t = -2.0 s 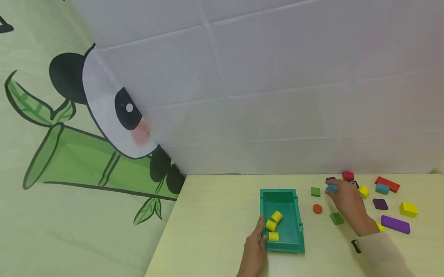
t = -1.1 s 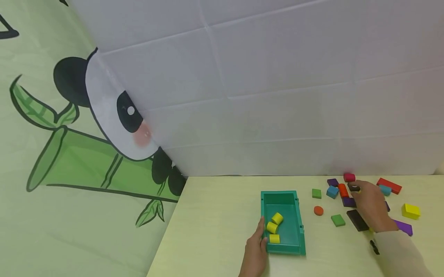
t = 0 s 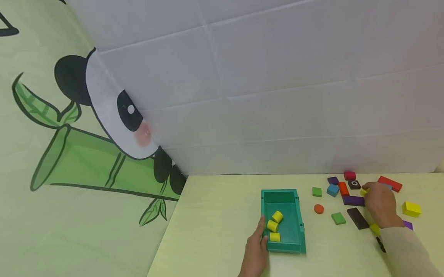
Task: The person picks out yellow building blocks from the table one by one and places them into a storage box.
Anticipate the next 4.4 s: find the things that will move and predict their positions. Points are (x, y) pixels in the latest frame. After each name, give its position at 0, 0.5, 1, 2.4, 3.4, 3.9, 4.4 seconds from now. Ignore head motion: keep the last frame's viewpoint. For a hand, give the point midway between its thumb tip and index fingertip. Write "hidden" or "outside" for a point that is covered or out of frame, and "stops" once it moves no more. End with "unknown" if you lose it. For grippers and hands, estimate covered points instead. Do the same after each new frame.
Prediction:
yellow cylinder block: (364, 192) (362, 182) (356, 178) (320, 185) (297, 190) (290, 196) (286, 202)
right hand: (358, 191) (356, 182) (348, 178) (313, 184) (289, 191) (282, 197) (278, 202)

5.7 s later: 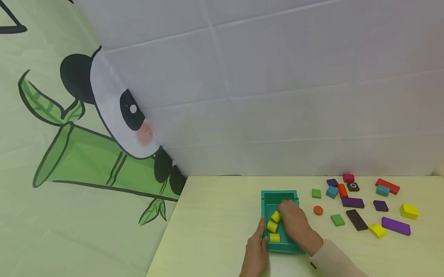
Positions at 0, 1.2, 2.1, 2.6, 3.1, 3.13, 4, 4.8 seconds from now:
right hand: (274, 213) (272, 219) (277, 206) (303, 198) (324, 204) (326, 204) (356, 218) (364, 230)

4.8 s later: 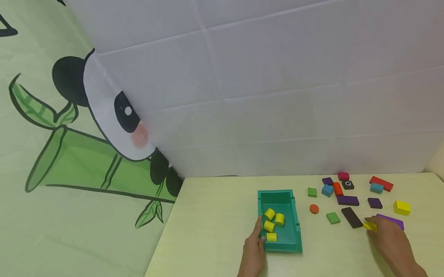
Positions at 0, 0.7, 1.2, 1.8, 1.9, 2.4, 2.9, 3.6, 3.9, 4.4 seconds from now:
yellow half-round block: (370, 226) (370, 229) (367, 227) (344, 220) (338, 218) (320, 214) (303, 215) (280, 225) (278, 229) (276, 232)
right hand: (359, 227) (361, 230) (358, 228) (334, 220) (328, 219) (310, 215) (293, 216) (273, 226) (270, 230) (270, 231)

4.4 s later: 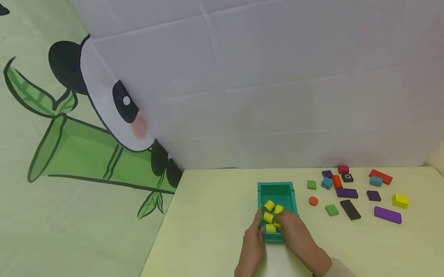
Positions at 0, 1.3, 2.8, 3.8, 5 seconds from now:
right hand: (271, 223) (269, 219) (267, 218) (325, 200) (399, 198)

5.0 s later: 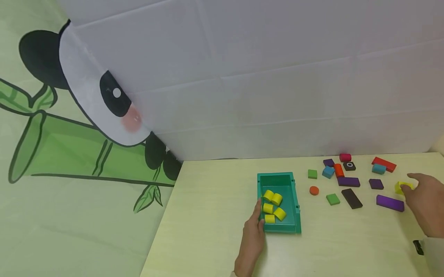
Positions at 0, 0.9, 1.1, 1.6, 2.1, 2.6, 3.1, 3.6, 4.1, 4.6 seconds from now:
yellow rectangular block: (404, 188) (402, 187) (401, 187) (402, 186) (403, 183) (389, 181) (369, 182) (351, 185) (336, 188) (316, 192)
right hand: (403, 181) (396, 187) (395, 188) (397, 188) (399, 183) (379, 180) (359, 181) (343, 184) (328, 186) (309, 189)

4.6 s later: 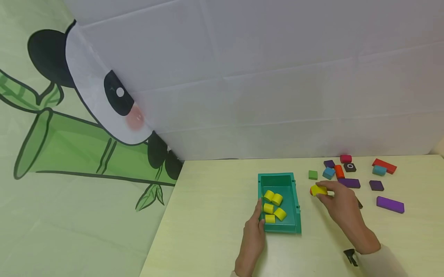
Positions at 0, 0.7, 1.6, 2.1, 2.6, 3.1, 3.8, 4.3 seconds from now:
yellow rectangular block: (318, 191) (293, 193) (278, 200) (276, 202) (276, 203) (274, 203) hidden hidden
right hand: (311, 190) (285, 192) (267, 200) stops

